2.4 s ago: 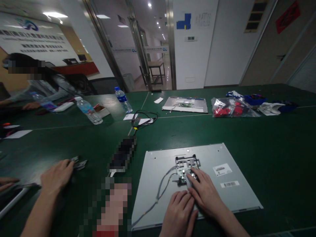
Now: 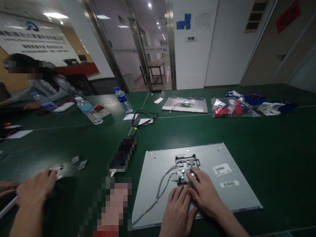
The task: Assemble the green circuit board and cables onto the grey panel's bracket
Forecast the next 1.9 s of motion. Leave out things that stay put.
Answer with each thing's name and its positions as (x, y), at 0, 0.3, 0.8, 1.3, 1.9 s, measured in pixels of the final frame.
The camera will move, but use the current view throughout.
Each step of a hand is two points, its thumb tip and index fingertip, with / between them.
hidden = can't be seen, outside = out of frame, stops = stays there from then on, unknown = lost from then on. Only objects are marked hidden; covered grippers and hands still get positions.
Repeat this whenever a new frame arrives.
left hand: (192, 209)/(194, 193) (192, 209)/(194, 193) (192, 210)/(195, 195) (193, 210)/(197, 198) (193, 212)/(198, 205)

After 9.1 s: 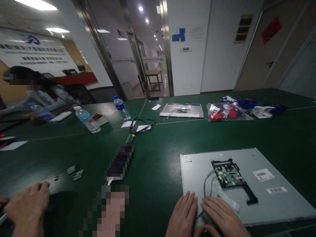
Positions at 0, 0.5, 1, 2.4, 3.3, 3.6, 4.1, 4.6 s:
grey panel with bracket and circuit board: (237, 184) (221, 189) (204, 193) (194, 192) stops
white flat ribbon cable: (228, 199) (228, 199) (228, 199) (184, 218) (196, 211) (197, 209) stops
left hand: (201, 226)/(198, 200) (192, 236)/(182, 199) (172, 231)/(156, 204) (176, 207)/(184, 205) (188, 214)/(195, 207) (187, 215)/(191, 206) (189, 215)/(191, 210) (191, 219)/(194, 218)
right hand: (208, 224)/(201, 207) (219, 214)/(213, 194) (225, 205)/(225, 184) (215, 199)/(215, 178) (201, 211)/(193, 210) (202, 206)/(196, 205) (198, 199)/(196, 203) (197, 199)/(194, 201)

